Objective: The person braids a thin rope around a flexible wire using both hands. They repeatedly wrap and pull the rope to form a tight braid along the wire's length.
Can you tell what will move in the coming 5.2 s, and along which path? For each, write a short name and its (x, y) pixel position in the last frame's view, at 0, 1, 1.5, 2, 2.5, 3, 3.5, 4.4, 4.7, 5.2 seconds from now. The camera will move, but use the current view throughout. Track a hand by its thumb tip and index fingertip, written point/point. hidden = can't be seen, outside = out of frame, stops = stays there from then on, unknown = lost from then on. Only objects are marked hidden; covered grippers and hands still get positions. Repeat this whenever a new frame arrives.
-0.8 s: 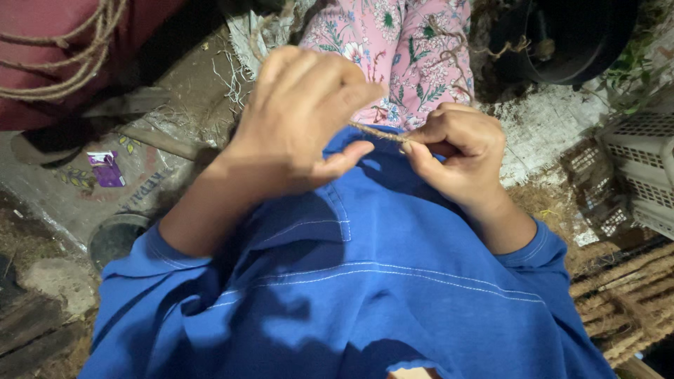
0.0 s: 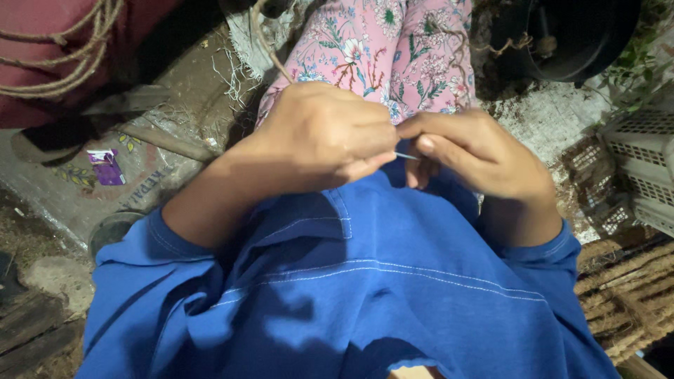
thin brown fiber rope: (400, 141) (395, 149) (395, 152) (388, 143) (401, 137) (411, 125) (417, 135) (410, 154) (411, 137) (418, 130)
flexible metal wire, partly rope-wrapped: (400, 155) (394, 156) (402, 147) (398, 139) (382, 123) (379, 123) (358, 137) (372, 143) (363, 136) (365, 132)
left hand: (387, 159)/(374, 147) (377, 159)/(368, 149) (382, 149)/(372, 141) (381, 142)/(370, 134) (374, 125)/(356, 123) (369, 126)/(341, 125) (338, 139)/(313, 131) (356, 146)/(331, 139) (346, 136)/(321, 130) (351, 134)/(324, 126)
right hand: (425, 145)/(402, 146) (410, 147)/(414, 146) (401, 160)/(408, 171) (398, 144)/(400, 152) (436, 141)/(434, 120) (454, 128)/(490, 99) (450, 83)/(453, 50) (412, 90)/(400, 84) (451, 87)/(443, 68) (468, 94)/(481, 91)

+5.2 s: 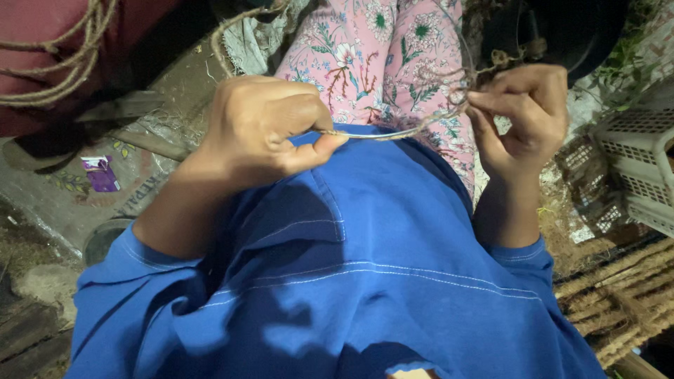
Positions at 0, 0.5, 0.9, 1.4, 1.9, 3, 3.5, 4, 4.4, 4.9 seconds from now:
thin brown fiber rope: (411, 133) (415, 116) (402, 118) (382, 150) (415, 138) (386, 143) (384, 150) (383, 138) (382, 107) (394, 115)
flexible metal wire, partly rope-wrapped: (358, 136) (354, 107) (360, 120) (368, 109) (390, 142) (384, 148) (393, 148) (394, 136) (371, 102) (372, 114)
left hand: (344, 138)/(318, 130) (337, 112)/(317, 106) (347, 121)/(322, 117) (364, 118)/(343, 115) (379, 146)/(356, 138) (375, 157)/(364, 142) (373, 151)/(363, 140) (385, 138)/(361, 129) (352, 108)/(327, 100) (362, 119)/(336, 113)
right hand: (459, 96)/(473, 93) (460, 150)/(471, 157) (460, 103)/(464, 89) (387, 180)/(400, 177) (435, 123)/(433, 109) (389, 146)/(398, 142) (390, 146)/(406, 160) (385, 133)/(391, 142) (402, 104)/(401, 98) (444, 121)/(429, 119)

